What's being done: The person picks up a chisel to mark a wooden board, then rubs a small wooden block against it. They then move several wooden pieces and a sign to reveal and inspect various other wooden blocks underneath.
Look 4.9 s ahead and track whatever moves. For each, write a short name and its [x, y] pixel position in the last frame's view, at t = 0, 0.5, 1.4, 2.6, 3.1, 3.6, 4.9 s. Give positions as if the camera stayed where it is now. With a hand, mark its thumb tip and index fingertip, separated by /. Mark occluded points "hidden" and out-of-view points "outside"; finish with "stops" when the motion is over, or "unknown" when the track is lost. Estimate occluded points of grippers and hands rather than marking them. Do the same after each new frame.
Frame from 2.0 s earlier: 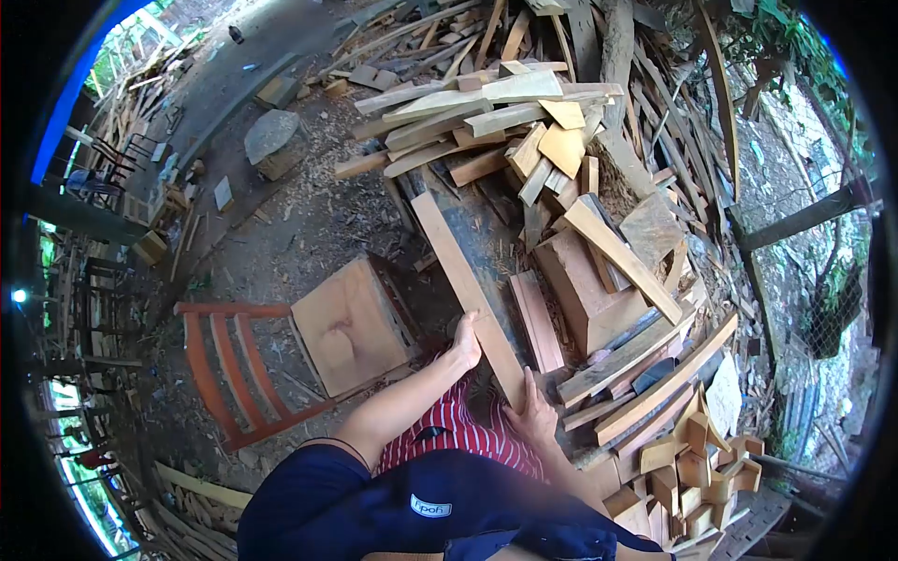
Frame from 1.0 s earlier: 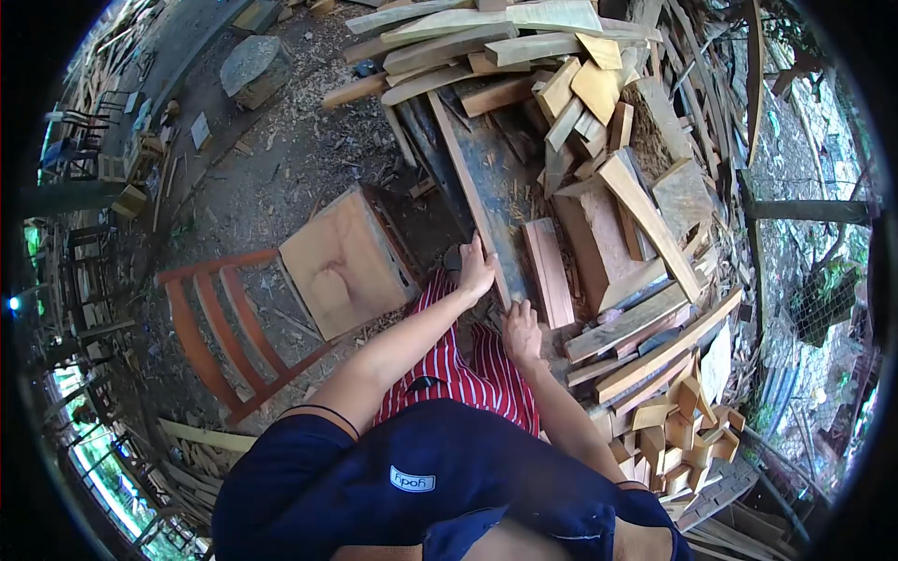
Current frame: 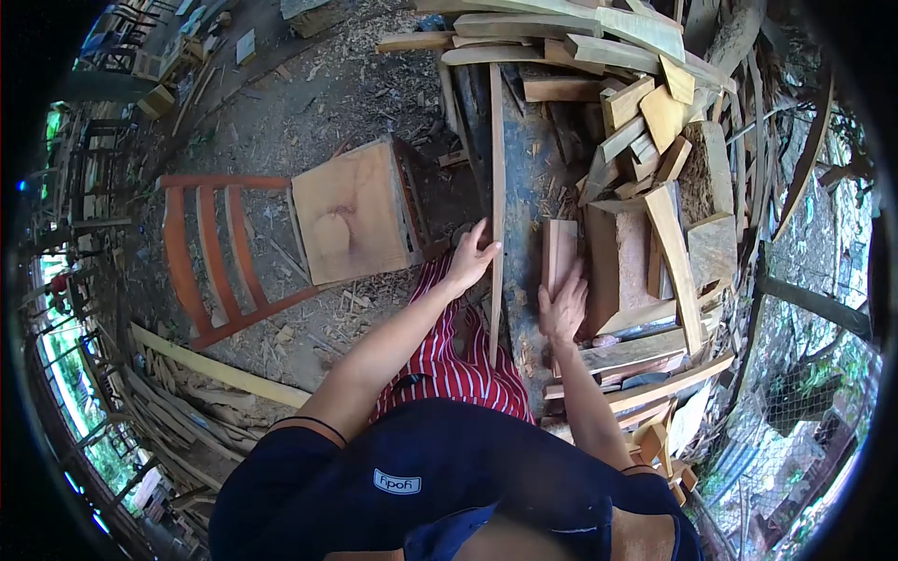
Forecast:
long wooden plank with a weathered gray face: [497, 213] [499, 188] [499, 189] [499, 189] [495, 198] [517, 204] [629, 232]
short reddish wooden block plane: [560, 266] [497, 235] [496, 248] [507, 160] [562, 204] [553, 210] [553, 210]
left hand: [497, 244]/[482, 218] [485, 240]/[473, 216] [482, 257]/[471, 225] [489, 168]/[476, 139] [500, 239]/[485, 208] [531, 279]/[521, 273] [575, 324]/[603, 306]
right hand: [541, 289]/[579, 261] [484, 265]/[491, 227] [484, 277]/[487, 236] [489, 187]/[494, 147] [542, 218]/[564, 185] [512, 338]/[540, 307] [518, 369]/[563, 366]

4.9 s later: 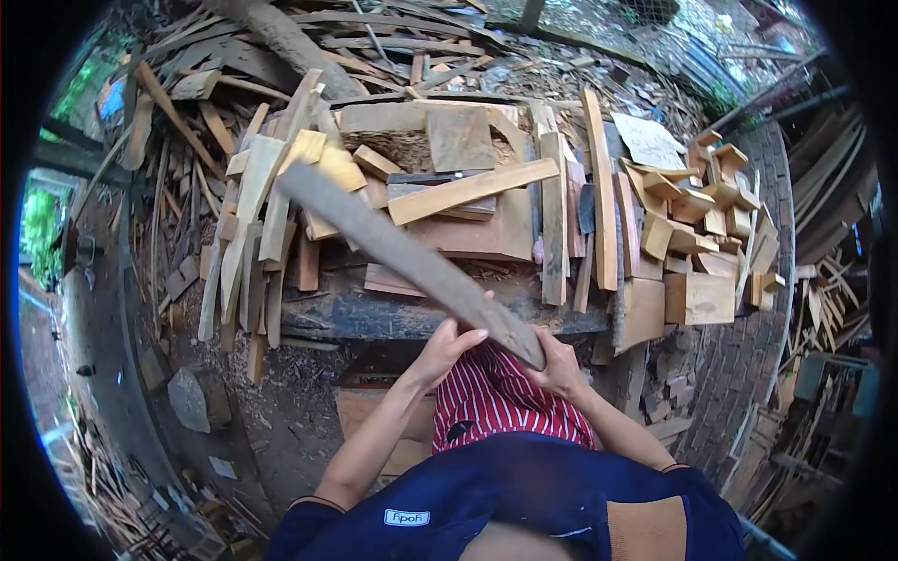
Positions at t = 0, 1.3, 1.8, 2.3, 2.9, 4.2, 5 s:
long wooden plank with a weathered gray face: [414, 264] [599, 203] stops
long orange-tan wooden plank: [602, 189] [606, 183] [602, 189] [608, 188] [624, 191] [615, 212] [615, 212]
left hand: [481, 329]/[478, 291] [507, 313]/[500, 299] [507, 309]/[500, 296] [505, 311]/[498, 296] [503, 319]/[497, 301] [368, 301]/[364, 290] [330, 230]/[308, 233]
right hand: [523, 364]/[530, 325] [604, 245]/[616, 237] [600, 238]/[620, 234] [618, 216]/[612, 218] [632, 240]/[612, 238] [532, 195]/[508, 163] [506, 206]/[487, 167]

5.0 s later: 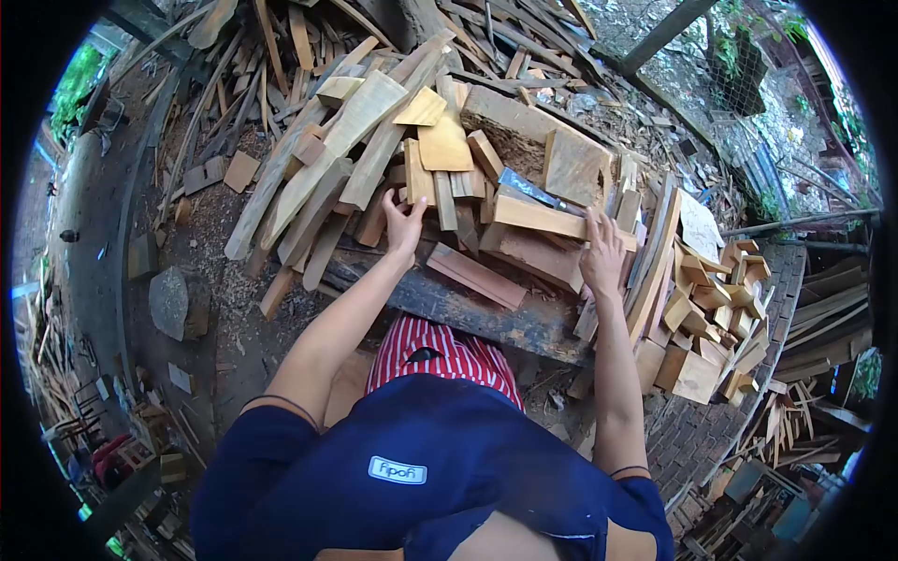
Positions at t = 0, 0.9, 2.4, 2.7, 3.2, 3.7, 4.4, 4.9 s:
short reddish wooden block plane: [477, 276] [477, 276] [528, 344] [610, 333] [625, 307] stops
medium pale wooden slat: [561, 224] [592, 278] stops
chisel with a dark wooden handle: [540, 194] [564, 213] [637, 400] [639, 418] [623, 391] [567, 366] [484, 291] hidden
left hand: [425, 199]/[395, 191] [451, 284]/[444, 271] [519, 344]/[546, 336] [613, 330]/[627, 336] [593, 352]/[604, 353] [554, 374]/[590, 352] [488, 303]/[499, 286] [660, 296]/[661, 294]
right hand: [593, 247]/[594, 209] [599, 242]/[611, 221] [625, 418]/[612, 393] [628, 437]/[619, 413] [619, 416]/[608, 394] [576, 393]/[567, 369] [548, 367]/[550, 348] [624, 360]/[638, 351]

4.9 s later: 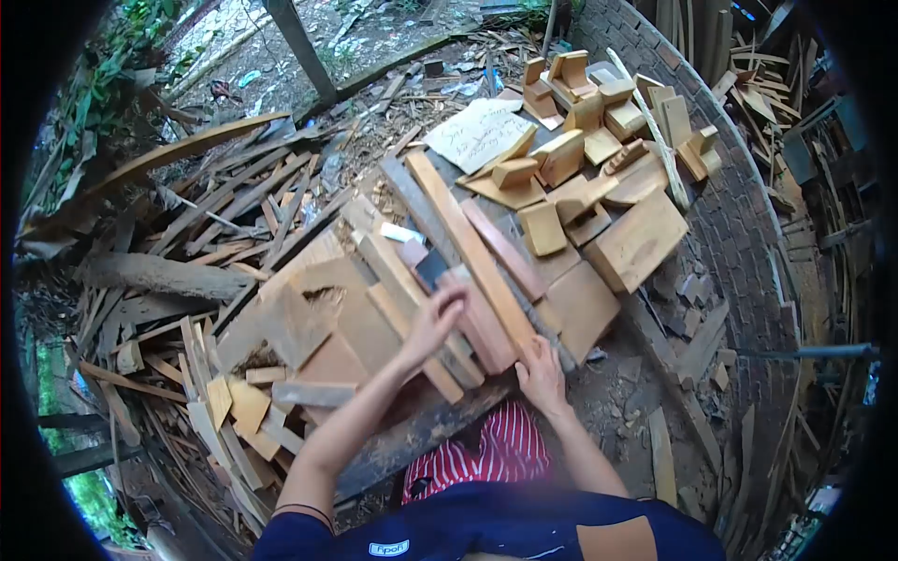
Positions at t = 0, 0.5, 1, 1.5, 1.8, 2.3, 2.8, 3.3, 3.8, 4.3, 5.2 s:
cardboard sign with handwriting: [478, 135] [484, 131] [426, 85] [384, 137] [390, 134] [421, 112] [502, 70] [519, 76] [519, 83] [513, 89] [513, 89]
angular wooden stand with a center block: [508, 175] [508, 175] [508, 175] [495, 170] [485, 151] [508, 121] [522, 122] stops
left hand: [458, 304]/[464, 292] [452, 152]/[450, 154] [395, 125]/[386, 120] [334, 197]/[330, 193] [340, 199]/[335, 194] [369, 176]/[364, 169] [474, 94]/[471, 82] [481, 99]/[479, 89] [479, 110]/[478, 103] [475, 130]/[457, 119] [433, 323]/[430, 306]
right hand: [519, 367]/[524, 345] [530, 337]/[528, 316] [543, 157]/[549, 142] [502, 135]/[508, 133] [487, 118]/[496, 115] [510, 91]/[519, 91] [555, 83]/[552, 79] [581, 95]/[578, 88] [568, 120]/[560, 121] [597, 139]/[590, 136] [537, 253]/[569, 230]

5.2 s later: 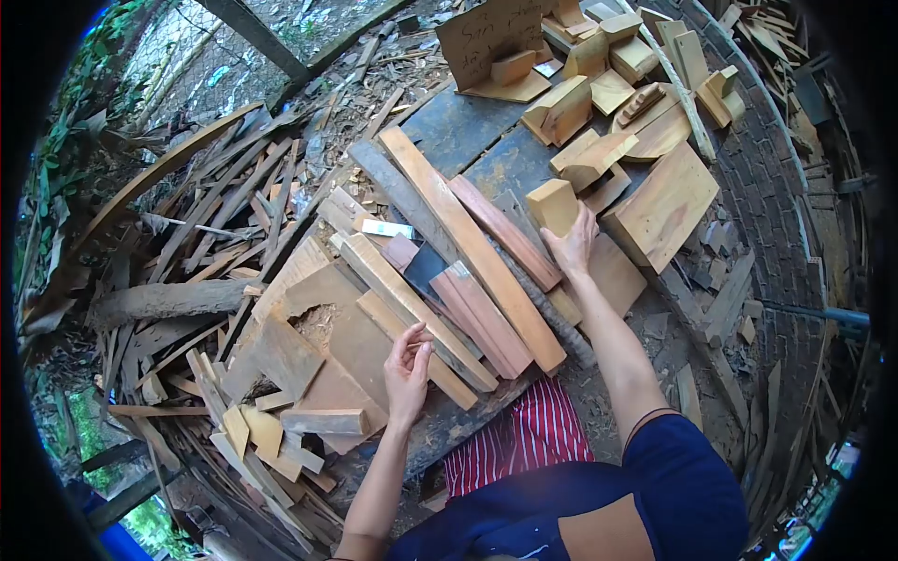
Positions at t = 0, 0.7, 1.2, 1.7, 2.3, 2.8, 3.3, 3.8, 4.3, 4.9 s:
small yellowish curved wooden block: [554, 208] [578, 241] [595, 237] [631, 202] [631, 202] [631, 202] [631, 202] [620, 199] [493, 102] [483, 103]
small square wooden board: [573, 223] [573, 223] [586, 214] [607, 215] [593, 204] [496, 112] [508, 102] [508, 102] [508, 102] [504, 109]
large square brown wooden board: [612, 276] [612, 276] [598, 308] [611, 316] [614, 320] [647, 330] [638, 348] [640, 349] [577, 272] [521, 219]
left hand: [428, 343]/[423, 323] [569, 210]/[546, 193] [577, 245]/[549, 201] [582, 276]/[605, 228] [571, 233]/[575, 209] [469, 113]/[468, 109] [565, 214]/[573, 183] [593, 288]/[613, 230] [490, 123]/[464, 86] [470, 119]/[451, 115]
right hand: [547, 231]/[583, 201] [616, 290]/[647, 295] [631, 307]/[617, 312] [617, 334]/[617, 323] [625, 346]/[625, 332] [670, 361]/[677, 335] [663, 377]/[665, 353] [666, 376]/[667, 352] [620, 291]/[613, 271] [556, 218]/[550, 219]

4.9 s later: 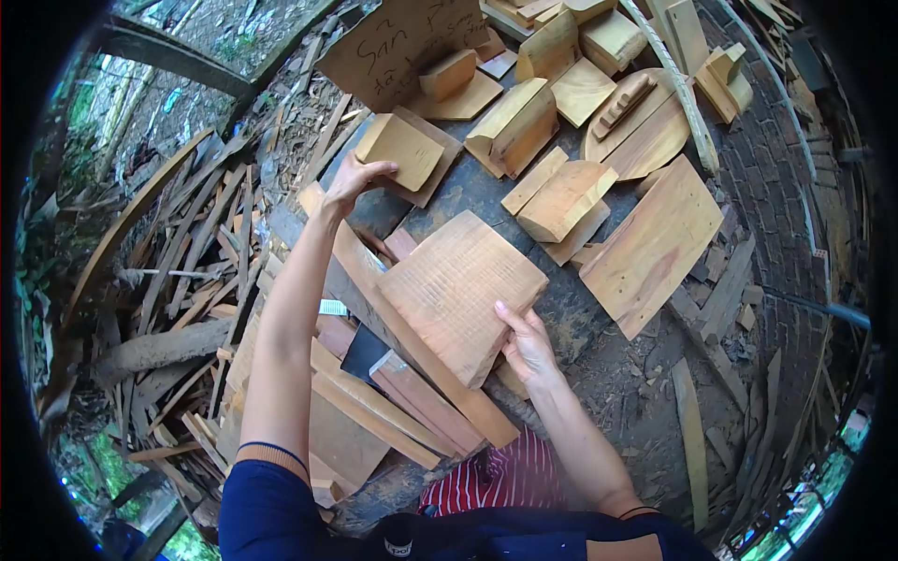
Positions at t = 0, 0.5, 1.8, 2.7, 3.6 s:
small yellowish curved wooden block: [398, 151] [340, 166] [377, 143] [384, 144] [384, 144]
small square wooden board: [422, 161] [375, 173] [402, 159] stops
large square brown wooden board: [462, 295] [416, 183] [412, 173] stops
left hand: [392, 166]/[375, 155] [322, 179]/[330, 174] [359, 148]/[356, 147] [381, 173]/[342, 151] [412, 515]/[409, 505]
right hand: [499, 303]/[499, 289] [435, 178]/[433, 175] [413, 206]/[432, 198] [431, 294]/[438, 262] [496, 223]/[497, 221]

